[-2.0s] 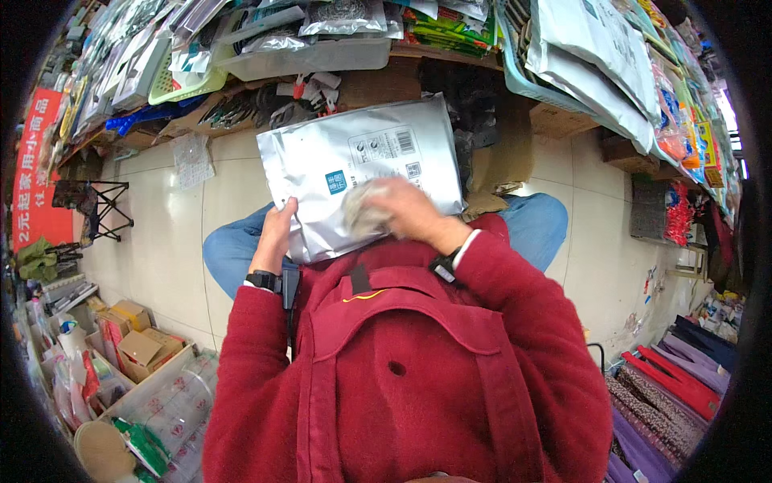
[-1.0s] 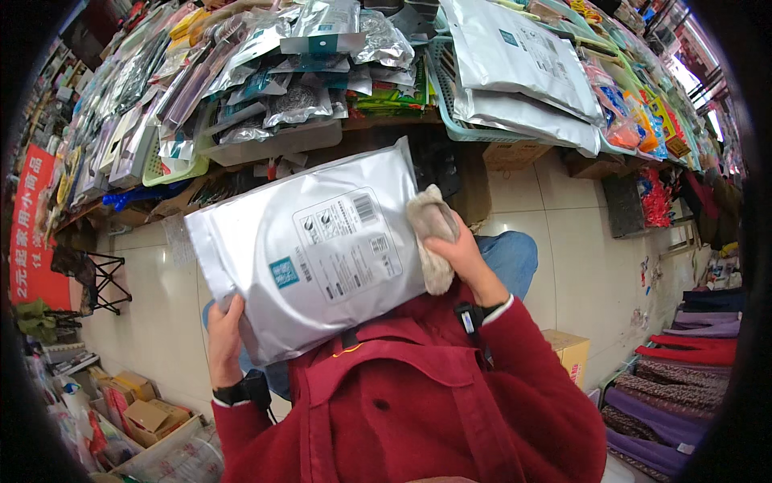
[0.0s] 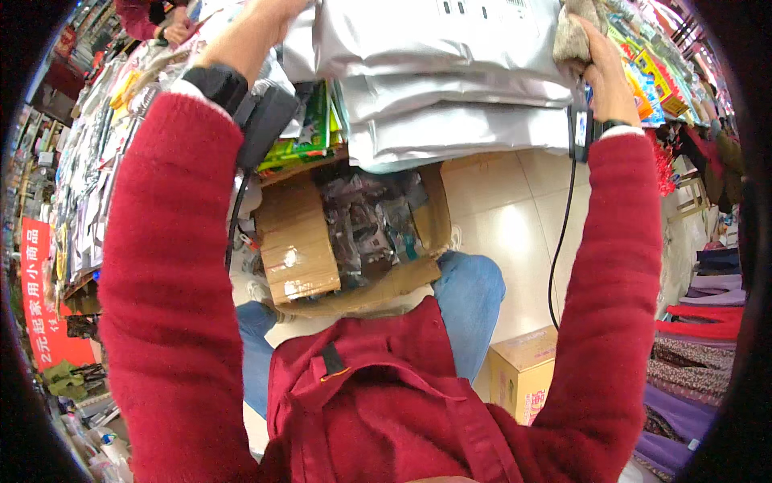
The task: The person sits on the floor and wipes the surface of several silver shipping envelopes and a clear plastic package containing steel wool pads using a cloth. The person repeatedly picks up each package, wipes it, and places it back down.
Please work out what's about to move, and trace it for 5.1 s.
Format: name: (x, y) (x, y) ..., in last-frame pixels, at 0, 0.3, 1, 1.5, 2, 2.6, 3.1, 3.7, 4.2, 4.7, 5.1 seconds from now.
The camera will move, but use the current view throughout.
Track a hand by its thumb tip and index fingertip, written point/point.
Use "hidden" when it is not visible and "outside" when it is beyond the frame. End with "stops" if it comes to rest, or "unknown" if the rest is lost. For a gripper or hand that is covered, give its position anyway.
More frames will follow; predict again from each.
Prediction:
silver foil package with teal label: (434, 30) (493, 66) hidden hidden hidden hidden hidden (462, 49) stops
clear-fronted silver pack of steel wool pads: hidden hidden hidden hidden hidden hidden hidden (376, 203) (385, 209) (429, 248) (430, 288)
beige wiping cloth: (574, 36) (554, 56) (585, 166) (383, 236) (397, 228) (401, 234) (412, 216) (430, 212) (443, 205) (508, 253) (518, 291)
left hand: outside (385, 30)/(370, 12) (411, 88)/(400, 50) (366, 234)/(371, 230) (351, 171)/(356, 170) (340, 167)/(343, 166) (350, 166)/(354, 162) (352, 207)/(363, 206) (377, 224)/(383, 222) (400, 268)/(411, 256) (388, 297)/(402, 278)
right hand: (576, 13)/(569, 16) (560, 28)/(555, 30) (597, 152)/(596, 111) (390, 239)/(386, 213) (416, 227)/(411, 209) (419, 229)/(414, 212) (421, 220)/(426, 194) (426, 194)/(437, 179) (442, 188)/(443, 177) (512, 237)/(494, 223) (525, 256)/(508, 241)

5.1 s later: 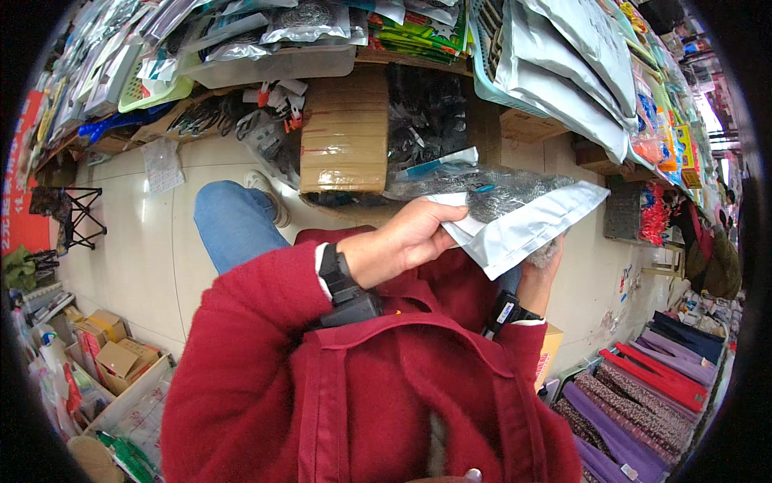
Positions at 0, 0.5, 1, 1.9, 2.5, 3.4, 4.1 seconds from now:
clear-fronted silver pack of steel wool pads: (507, 211) (511, 275) (412, 246) (363, 197) (345, 182) (338, 162) (340, 151)
beige wiping cloth: (544, 252) (532, 230) (511, 197) (473, 160) (447, 179) (424, 160) (405, 164)
left hand: (466, 207)/(477, 196) (450, 247)/(472, 231) (326, 228)/(344, 195) (288, 213)/(303, 191) (280, 192)/(292, 177) (273, 157)/(276, 151) (285, 148)/(288, 144)
right hand: (560, 223)/(547, 207) (566, 260)/(551, 239) (516, 197)/(493, 196) (462, 181)/(450, 175) (437, 189)/(437, 174) (412, 170)/(428, 155) (398, 167)/(414, 146)

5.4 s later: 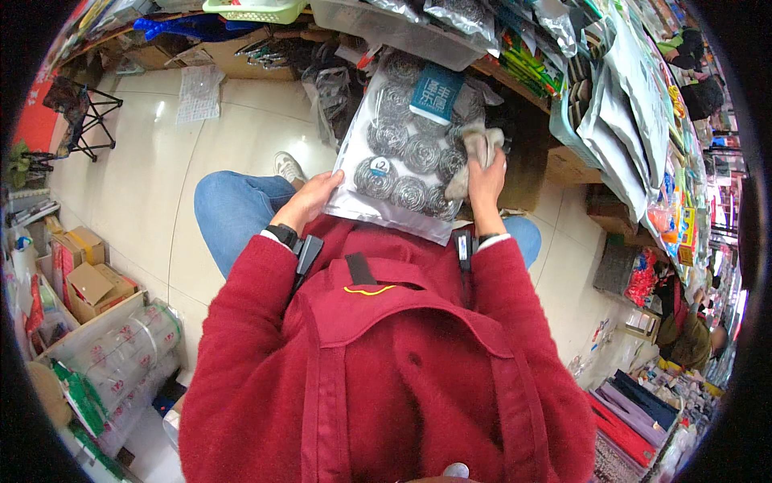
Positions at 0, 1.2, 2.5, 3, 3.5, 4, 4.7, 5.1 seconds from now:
clear-fronted silver pack of steel wool pads: (408, 142) (410, 150) (410, 162) (402, 166) (400, 166) (402, 165) (400, 156) (400, 157)
beige wiping cloth: (474, 155) (373, 128) (401, 127) (417, 106) (407, 102) (485, 137) (366, 199) (452, 145)
left hand: (343, 171)/(350, 177) (346, 181)/(352, 176) (353, 169)/(353, 165) (363, 106)/(362, 111) (359, 103)/(357, 98) (355, 101)/(354, 98) (340, 148)/(340, 151) (337, 139)/(335, 141)
right hand: (470, 156)/(494, 144) (393, 141)/(393, 110) (420, 138)/(412, 115) (433, 118)/(423, 104) (422, 124)/(413, 106) (494, 153)/(496, 133) (384, 201)/(367, 193) (449, 172)/(448, 149)

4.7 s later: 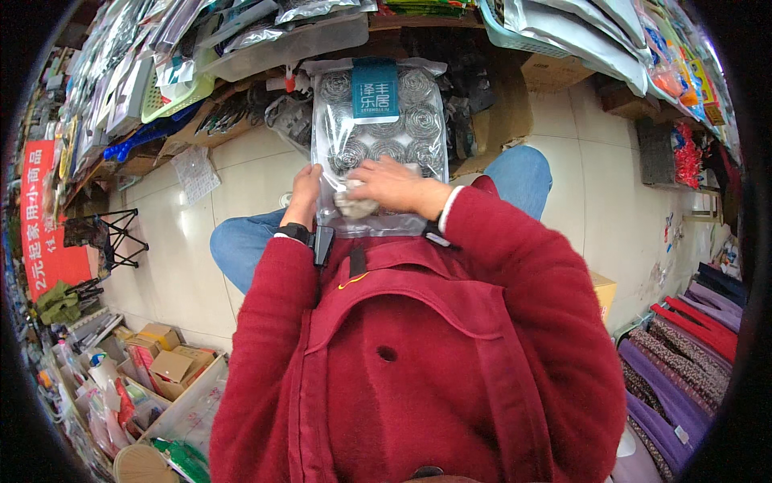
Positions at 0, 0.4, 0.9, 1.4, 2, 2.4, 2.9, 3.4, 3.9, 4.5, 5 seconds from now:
clear-fronted silver pack of steel wool pads: (379, 142) (380, 143) (376, 133) (378, 133) (379, 130) (379, 126) (370, 118) (372, 119) (369, 121) (374, 121) (371, 129)
beige wiping cloth: (355, 199) (409, 110) (450, 103) (426, 162) (403, 127) (343, 143) (409, 199) (311, 138) (337, 187) (359, 194) (397, 98)
left hand: (319, 164)/(323, 165) (315, 157)/(316, 158) (308, 142)/(311, 143) (310, 141)/(314, 142) (326, 179)/(328, 181) (321, 181)/(329, 179) (299, 165)/(308, 162) (296, 168)/(304, 162) (298, 171)/(304, 161) (300, 170)/(303, 168) (306, 188)/(308, 187)
right hand: (371, 193)/(353, 194) (421, 137)/(407, 117) (457, 114)/(458, 91) (435, 170)/(440, 151) (416, 147)/(413, 116) (361, 155)/(349, 124) (423, 197)/(410, 191) (326, 142)/(316, 120) (334, 183)/(320, 172) (379, 192)/(359, 189) (409, 117)/(401, 92)

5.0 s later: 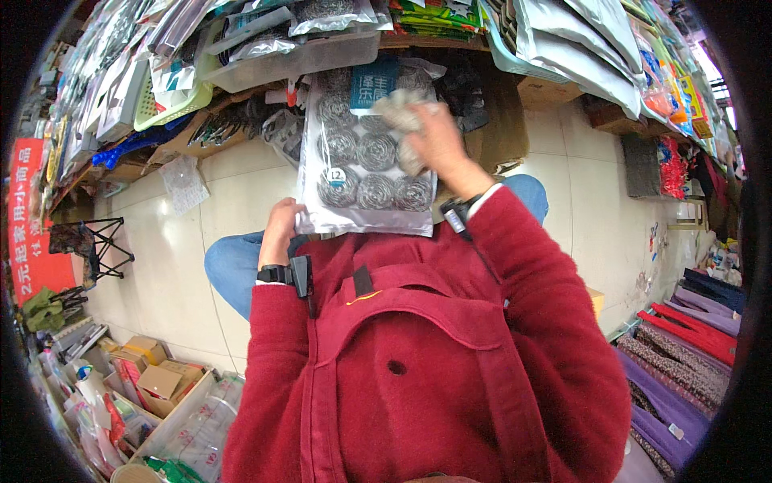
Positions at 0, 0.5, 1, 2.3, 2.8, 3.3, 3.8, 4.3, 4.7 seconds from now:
clear-fronted silver pack of steel wool pads: (369, 147) (375, 146) (375, 159) (419, 165) (348, 163) (352, 140) (358, 178) (349, 164) (351, 182)
beige wiping cloth: (401, 118) (340, 162) (453, 125) (530, 210) (519, 130) (512, 96) (339, 141) (472, 112) (394, 115)
left hand: (302, 205)/(304, 205) (319, 161)/(321, 168) (316, 174)/(320, 174) (343, 161)/(349, 160) (206, 144)/(213, 94) (233, 86)/(255, 81) (253, 105)/(283, 98) (244, 129)/(265, 117) (253, 140)/(282, 138)
right hand: (411, 138)/(404, 113) (362, 157)/(343, 150) (455, 105)/(455, 115) (514, 201)/(521, 173) (497, 129)/(490, 96) (511, 86)/(520, 74) (381, 132)/(362, 109) (483, 111)/(494, 80) (425, 116)/(416, 86)

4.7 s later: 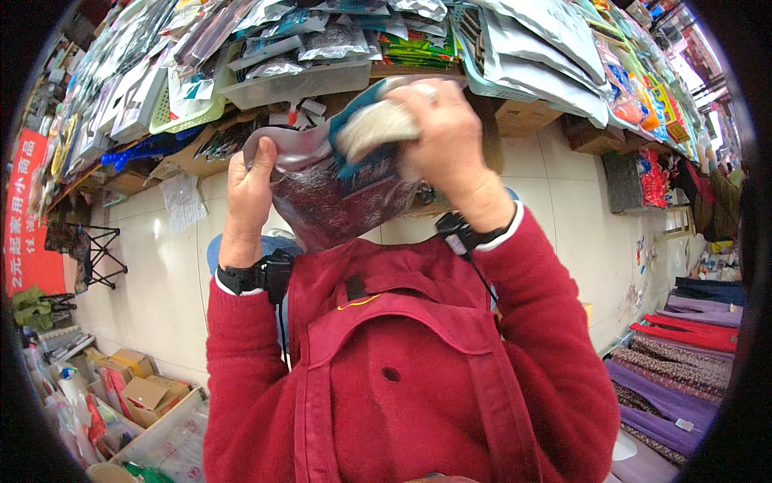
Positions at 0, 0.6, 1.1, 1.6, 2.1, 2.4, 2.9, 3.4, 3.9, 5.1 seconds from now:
clear-fronted silver pack of steel wool pads: (344, 179) (335, 180) (341, 167) (338, 175) (369, 162) (346, 184) (361, 170) (354, 175) (289, 172) (354, 187)
beige wiping cloth: (380, 124) (354, 173) (446, 116) (426, 121) (317, 166) (391, 125) (329, 176) (450, 141) (425, 193) (446, 164)
left hand: (267, 138)/(289, 140) (264, 131)/(284, 133) (246, 134)/(261, 128) (320, 149)/(322, 122) (332, 126)/(342, 132) (337, 128)/(338, 143) (337, 121)/(341, 136) (331, 135)/(326, 131) (288, 137)/(260, 116) (260, 217)/(272, 202)
right hand: (406, 125)/(397, 100) (388, 153)/(356, 91) (456, 103)/(456, 86) (437, 106)/(431, 92) (328, 165)/(326, 155) (410, 110)/(409, 105) (351, 160)/(341, 148) (448, 134)/(444, 122) (421, 188)/(401, 156) (424, 149)/(423, 151)

